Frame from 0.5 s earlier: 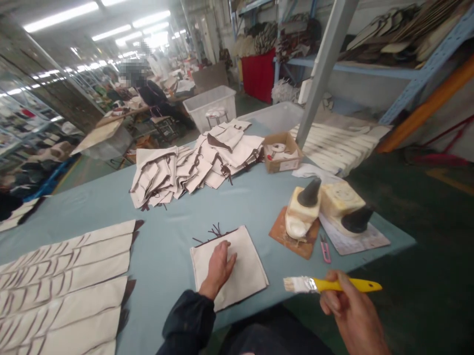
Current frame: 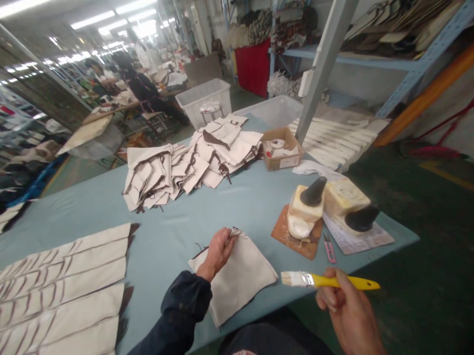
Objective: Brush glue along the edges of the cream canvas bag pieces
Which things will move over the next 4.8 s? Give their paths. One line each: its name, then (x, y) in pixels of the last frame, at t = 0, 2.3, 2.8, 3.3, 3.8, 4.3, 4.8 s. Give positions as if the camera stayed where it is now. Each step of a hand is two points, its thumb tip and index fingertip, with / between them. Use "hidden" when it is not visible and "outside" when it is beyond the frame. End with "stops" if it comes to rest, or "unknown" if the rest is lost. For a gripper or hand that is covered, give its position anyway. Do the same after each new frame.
yellow-handled glue brush: (330, 282) (277, 257) (295, 270) (341, 265) (324, 230) stops
right hand: (335, 266)/(325, 278) (275, 246)/(276, 254) (296, 258)/(293, 266) (349, 257)/(340, 261) (323, 223)/(317, 234) (324, 224)/(318, 232) (324, 232)/(317, 233)

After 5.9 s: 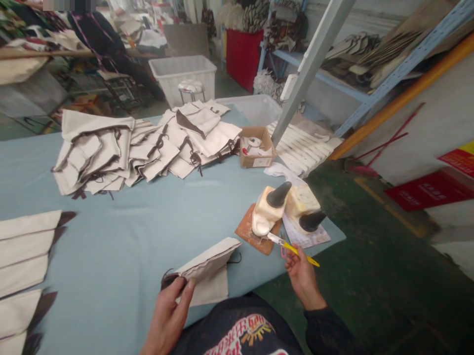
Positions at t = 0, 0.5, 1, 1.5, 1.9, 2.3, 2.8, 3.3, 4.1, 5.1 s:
yellow-handled glue brush: (293, 249) (287, 253) (226, 280) (187, 300) (193, 302) (207, 299) (209, 307) (197, 319) (215, 282) (187, 300)
cream canvas bag piece: (207, 271) (194, 279) (182, 279) (161, 279) (163, 281) (165, 283) (168, 284) (166, 283) (164, 276) (163, 332)
left hand: (194, 283)/(187, 302) (179, 285)/(176, 302) (157, 302)/(160, 319) (151, 321)/(170, 313) (156, 322)/(168, 323) (157, 325)/(172, 324) (164, 326)/(179, 324) (162, 323)/(178, 319) (156, 303)/(166, 309) (141, 325)/(165, 301)
right hand: (294, 245)/(291, 247) (291, 247)/(291, 250) (231, 263)/(228, 269) (180, 291)/(183, 300) (188, 291)/(191, 305) (202, 287)/(202, 301) (205, 294)/(206, 309) (199, 294)/(201, 308) (215, 265)/(213, 279) (181, 302)/(175, 308)

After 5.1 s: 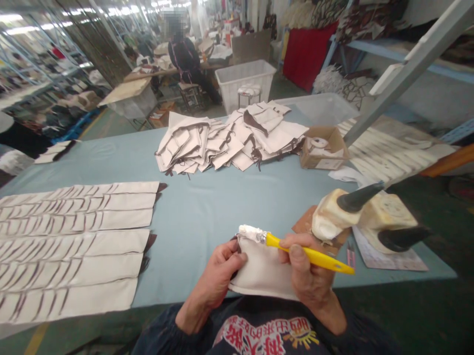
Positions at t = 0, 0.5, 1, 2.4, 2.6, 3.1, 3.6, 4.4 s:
yellow-handled glue brush: (294, 248) (290, 252) (297, 257) (288, 263) (274, 244) (269, 227) (278, 216) (295, 271)
cream canvas bag piece: (265, 268) (262, 273) (262, 275) (263, 264) (259, 261) (262, 262) (261, 254) (253, 250)
left hand: (254, 255)/(259, 250) (251, 260)/(256, 256) (247, 261)/(254, 256) (247, 254)/(255, 249) (247, 251)/(253, 247) (250, 254)/(258, 249) (245, 273)/(246, 276) (248, 277)/(252, 291)
right hand: (291, 247)/(280, 252) (289, 250)/(278, 255) (291, 249)/(279, 256) (285, 256)/(277, 263) (275, 245)/(267, 252) (269, 229)/(262, 227) (275, 213)/(270, 214) (294, 253)/(286, 269)

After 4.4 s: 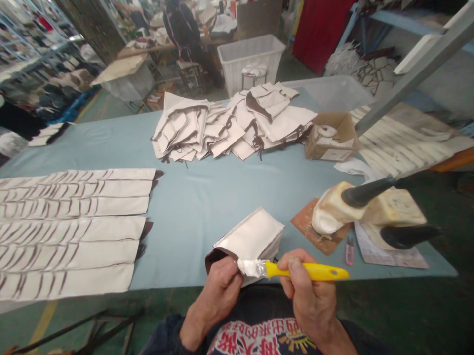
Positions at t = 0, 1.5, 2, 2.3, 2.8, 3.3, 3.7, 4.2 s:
yellow-handled glue brush: (291, 270) (301, 239) (309, 240) (307, 238) (332, 244) (336, 264) (322, 240) (288, 226)
cream canvas bag piece: (248, 243) (259, 231) (274, 256) (275, 257) (282, 258) (282, 265) (292, 271) (284, 274)
left hand: (241, 270)/(244, 285) (251, 256)/(256, 269) (267, 250)/(271, 247) (266, 248)/(271, 248) (269, 250)/(274, 245) (272, 253)/(274, 245) (282, 261)/(284, 253) (277, 261)/(279, 253)
right hand: (291, 251)/(281, 267) (301, 223)/(292, 239) (309, 228)/(298, 240) (308, 234)/(297, 241) (325, 240)/(311, 246) (319, 255)/(306, 260) (313, 238)/(302, 236) (286, 227)/(276, 225)

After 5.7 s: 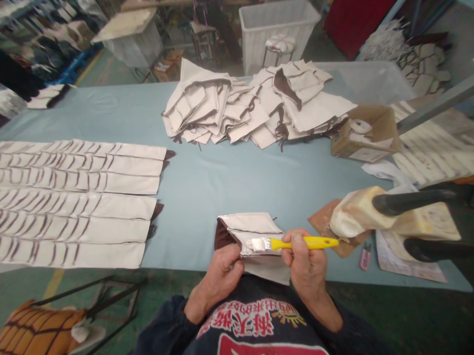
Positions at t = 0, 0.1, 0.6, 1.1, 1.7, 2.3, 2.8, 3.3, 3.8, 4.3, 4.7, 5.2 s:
yellow-handled glue brush: (291, 244) (285, 245) (305, 250) (327, 250) (362, 259) (343, 256) (339, 260) (303, 233) (292, 210) (315, 257) (325, 259) (321, 300)
cream canvas bag piece: (253, 243) (252, 240) (257, 238) (277, 250) (314, 272) (317, 276) (308, 275) (295, 269) (284, 250) (263, 255) (267, 252) (278, 249)
left hand: (240, 260)/(250, 265) (240, 260)/(251, 265) (249, 255)/(256, 267) unknown
right hand: (292, 233)/(281, 247) (292, 233)/(281, 247) (302, 237)/(291, 250) (324, 238)/(313, 253) (349, 256)/(336, 264) (346, 258)/(326, 262) (330, 253)/(314, 256) (301, 233)/(291, 229) (291, 208)/(283, 207) (311, 248)/(299, 258) (317, 254)/(304, 264) (310, 284)/(303, 294)

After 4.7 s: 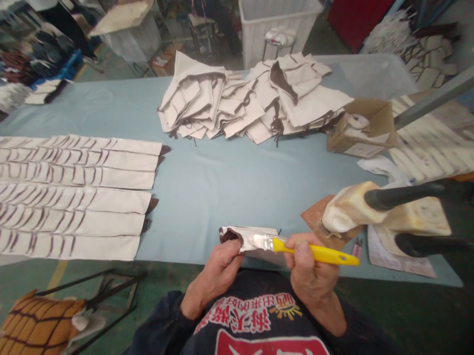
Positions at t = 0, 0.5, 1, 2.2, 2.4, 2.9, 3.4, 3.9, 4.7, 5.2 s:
yellow-handled glue brush: (302, 249) (294, 288) (327, 272) (315, 251) (326, 254) (321, 240) (315, 228) (299, 222) (312, 242) (337, 268)
cream canvas bag piece: (253, 245) (263, 242) (266, 240) (292, 259) (292, 261) (290, 252) (292, 247) (288, 247) (279, 245) (286, 246)
left hand: (243, 252)/(252, 260) (248, 252)/(256, 262) (253, 251)/(260, 261) (277, 248)/(281, 237) (278, 248)/(282, 238) (274, 242)/(278, 231) (273, 237)/(277, 227) (268, 234)/(270, 222) (255, 236)/(256, 221) (258, 243)/(262, 232)
right hand: (295, 244)/(282, 255) (285, 272)/(277, 282) (304, 263)/(293, 271) (315, 244)/(304, 253) (316, 246)/(306, 254) (317, 240)/(307, 246) (313, 228)/(300, 234) (297, 218)/(285, 222) (306, 239)/(295, 243) (333, 264)/(316, 269)

